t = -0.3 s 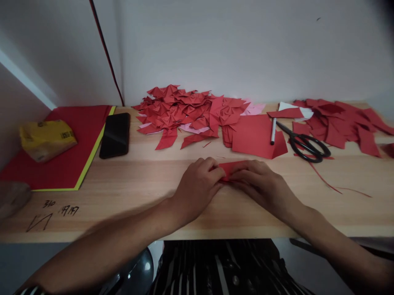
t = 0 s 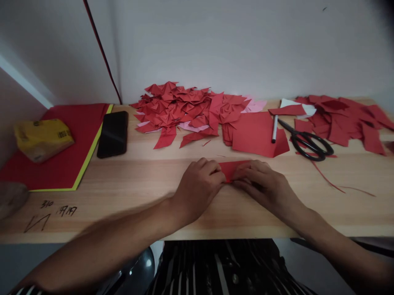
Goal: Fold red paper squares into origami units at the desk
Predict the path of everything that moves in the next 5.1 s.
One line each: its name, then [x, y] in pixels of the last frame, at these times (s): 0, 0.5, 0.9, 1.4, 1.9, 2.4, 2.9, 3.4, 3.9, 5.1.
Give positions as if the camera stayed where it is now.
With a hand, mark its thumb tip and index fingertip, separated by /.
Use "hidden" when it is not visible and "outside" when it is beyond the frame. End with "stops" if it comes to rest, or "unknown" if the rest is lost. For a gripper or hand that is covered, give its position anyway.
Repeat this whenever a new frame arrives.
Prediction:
folded red paper piece: [229, 170] [229, 170] [229, 171] [228, 170] [227, 169] [228, 170] [229, 171] [230, 170] [231, 168] [220, 167]
left hand: [225, 181]/[221, 183] [225, 182]/[223, 184] [224, 182]/[222, 186] [226, 181]/[225, 185] [224, 184]/[226, 187] [225, 184]/[226, 185] [226, 185]/[225, 187] [224, 185]/[225, 186] [226, 179]/[226, 180] [213, 173]/[216, 173]
right hand: [236, 180]/[234, 181] [234, 183]/[234, 186] [234, 180]/[239, 186] [233, 180]/[239, 187] [234, 180]/[238, 184] [237, 180]/[239, 185] [240, 179]/[236, 179] [242, 196]/[229, 184] [237, 179]/[231, 179] [228, 160]/[231, 169]

